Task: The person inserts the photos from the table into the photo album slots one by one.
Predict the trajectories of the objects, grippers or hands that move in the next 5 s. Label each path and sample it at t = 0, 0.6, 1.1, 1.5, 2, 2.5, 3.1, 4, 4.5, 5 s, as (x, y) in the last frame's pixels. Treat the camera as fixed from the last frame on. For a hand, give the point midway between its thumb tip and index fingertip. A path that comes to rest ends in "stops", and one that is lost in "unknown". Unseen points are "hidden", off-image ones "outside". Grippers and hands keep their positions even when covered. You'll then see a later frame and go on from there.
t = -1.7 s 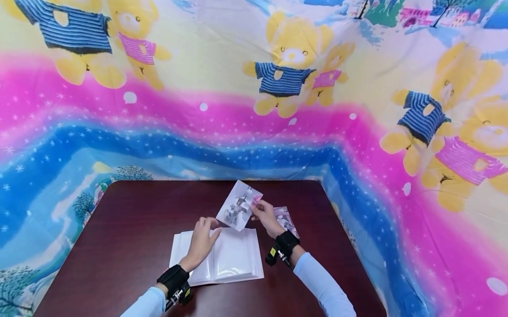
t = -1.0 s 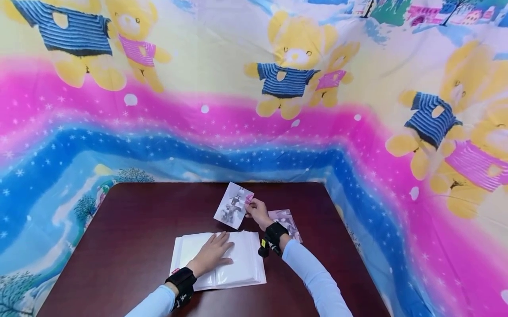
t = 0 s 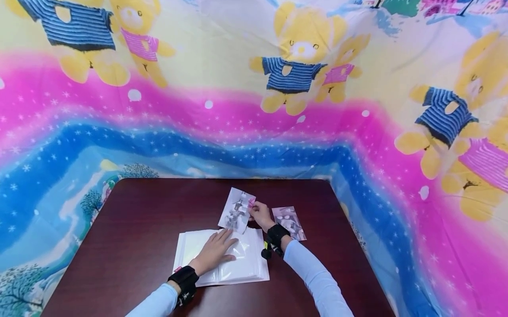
pale gray and white photo: (237, 210) (235, 216) (233, 222) (237, 238) (238, 251) (228, 246) hidden hidden hidden hidden
pink cat photo: (289, 224) (289, 224) (289, 224) (289, 224) (289, 224) (289, 224) (289, 224) (289, 224) (282, 217) (260, 243)
left hand: (236, 250) (235, 252) (233, 276) (232, 277) (232, 276) (222, 246) (196, 257) (235, 270) (242, 278) (241, 239)
right hand: (249, 210) (245, 206) (242, 205) (242, 218) (243, 227) (231, 223) (238, 240) (299, 234) (293, 221) (265, 229)

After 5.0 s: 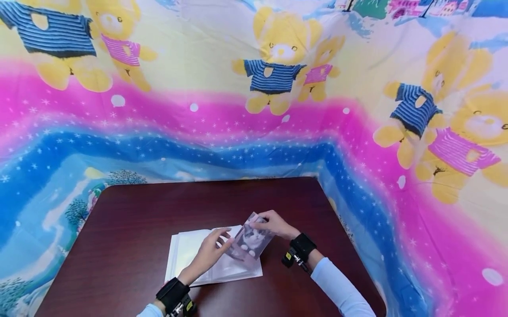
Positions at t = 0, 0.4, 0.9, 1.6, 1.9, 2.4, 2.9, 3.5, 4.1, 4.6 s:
pink cat photo: (250, 240) (236, 233) (236, 205) (230, 200) (227, 205) (229, 206) (230, 211) (230, 212) (226, 222) (228, 247)
left hand: (232, 237) (223, 235) (221, 241) (235, 252) (233, 253) (233, 253) (234, 251) (232, 249) (230, 268) (228, 271)
right hand: (254, 227) (243, 226) (246, 212) (241, 207) (239, 211) (241, 212) (242, 213) (242, 214) (233, 204) (236, 224)

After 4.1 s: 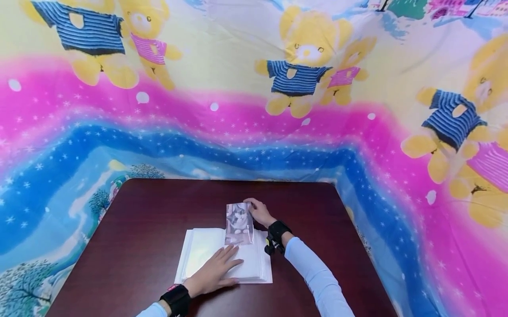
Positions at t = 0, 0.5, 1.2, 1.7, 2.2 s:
pink cat photo: (239, 224) (240, 249) (239, 252) (239, 252) hidden
white photo album: (223, 256) (223, 256) (223, 256) (223, 254) (243, 255)
left hand: (241, 271) (239, 274) (187, 251) (191, 243) (234, 236)
right hand: (247, 205) (249, 226) (253, 245) stops

